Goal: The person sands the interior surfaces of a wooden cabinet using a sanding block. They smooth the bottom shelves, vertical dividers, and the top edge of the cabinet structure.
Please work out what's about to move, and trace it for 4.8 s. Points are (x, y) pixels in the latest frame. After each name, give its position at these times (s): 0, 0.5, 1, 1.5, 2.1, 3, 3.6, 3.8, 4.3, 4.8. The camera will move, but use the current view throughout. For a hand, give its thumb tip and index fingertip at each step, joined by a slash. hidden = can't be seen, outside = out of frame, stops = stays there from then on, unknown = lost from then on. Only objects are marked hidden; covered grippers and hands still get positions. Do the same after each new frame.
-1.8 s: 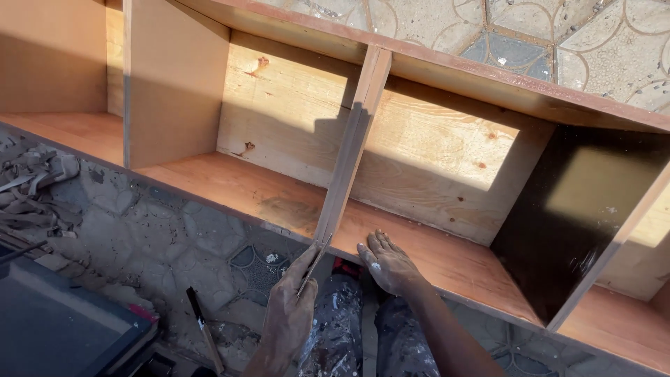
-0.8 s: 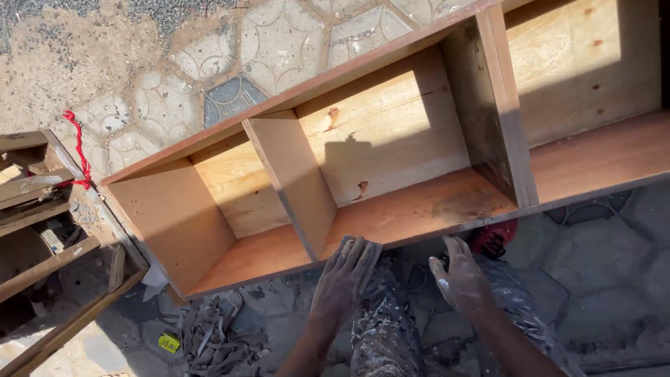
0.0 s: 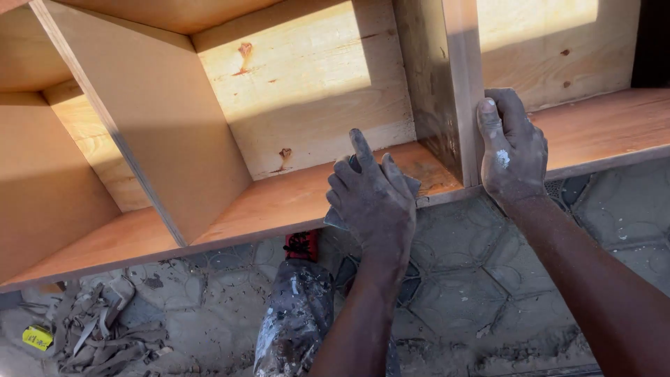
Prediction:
folded grey sandpaper pad: (372, 199) (309, 209) (270, 217) (375, 206) (364, 208) (368, 208) (419, 194) (327, 203) (397, 198) (421, 201)
left hand: (383, 163)/(347, 138) (323, 179)/(310, 179) (290, 187)/(276, 181) (397, 206)/(390, 180) (384, 211)/(372, 194) (389, 208)/(381, 185) (436, 174)/(424, 168) (340, 181)/(327, 167) (451, 237)/(431, 182) (445, 238)/(429, 188)
right hand: (489, 106)/(479, 106) (489, 110)/(479, 100) (492, 114)/(481, 103) (489, 112)/(479, 100) (486, 115)/(478, 104) (489, 111)/(480, 109) (487, 109)/(477, 110) (484, 117)/(480, 101) (479, 112)/(486, 94) (482, 113)/(479, 105)

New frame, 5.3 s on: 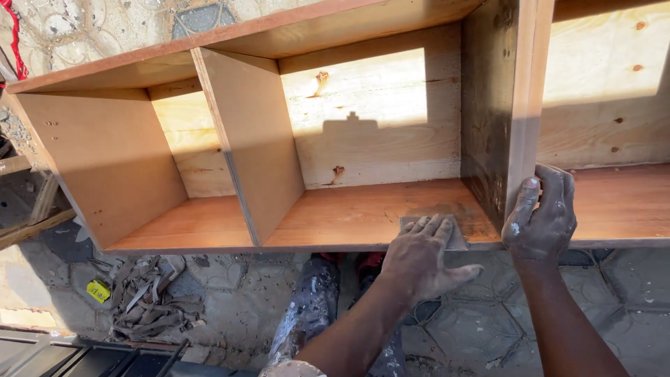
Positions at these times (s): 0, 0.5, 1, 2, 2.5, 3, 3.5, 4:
folded grey sandpaper pad: (434, 232) (442, 240) (366, 211) (343, 199) (356, 201) (355, 225) (323, 231) (302, 239)
left hand: (473, 269)/(441, 220) (458, 260)/(445, 227) (386, 212)/(385, 201) (360, 199)/(364, 192) (385, 204)/(378, 196) (373, 224)/(375, 211) (350, 230)/(354, 215) (331, 242)/(335, 226)
right hand: (537, 186)/(535, 174) (526, 186)/(536, 169) (420, 231)/(431, 243) (424, 236)/(429, 236) (430, 235)/(431, 229) (451, 202)/(440, 194) stops

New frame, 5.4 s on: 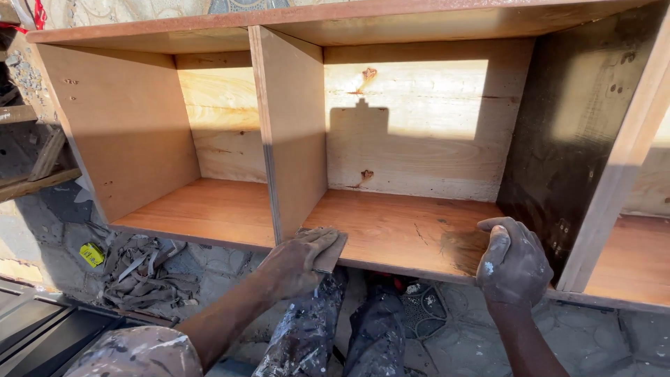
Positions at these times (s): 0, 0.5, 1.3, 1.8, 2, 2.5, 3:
folded grey sandpaper pad: (322, 249) (326, 265) (331, 258) (357, 274) (359, 270) (365, 252) (333, 234)
left hand: (345, 270)/(349, 230) (337, 277)/(353, 245) (344, 274)/(354, 244) (361, 288)/(370, 249) (355, 296)/(375, 255) (370, 262)/(375, 234) (322, 232)/(332, 225)
right hand: (506, 235)/(482, 230) (506, 237)/(483, 234) (508, 238)/(487, 232) (508, 238)/(487, 234) (510, 240)/(487, 235) (507, 238)/(489, 234) (375, 221)/(390, 203)

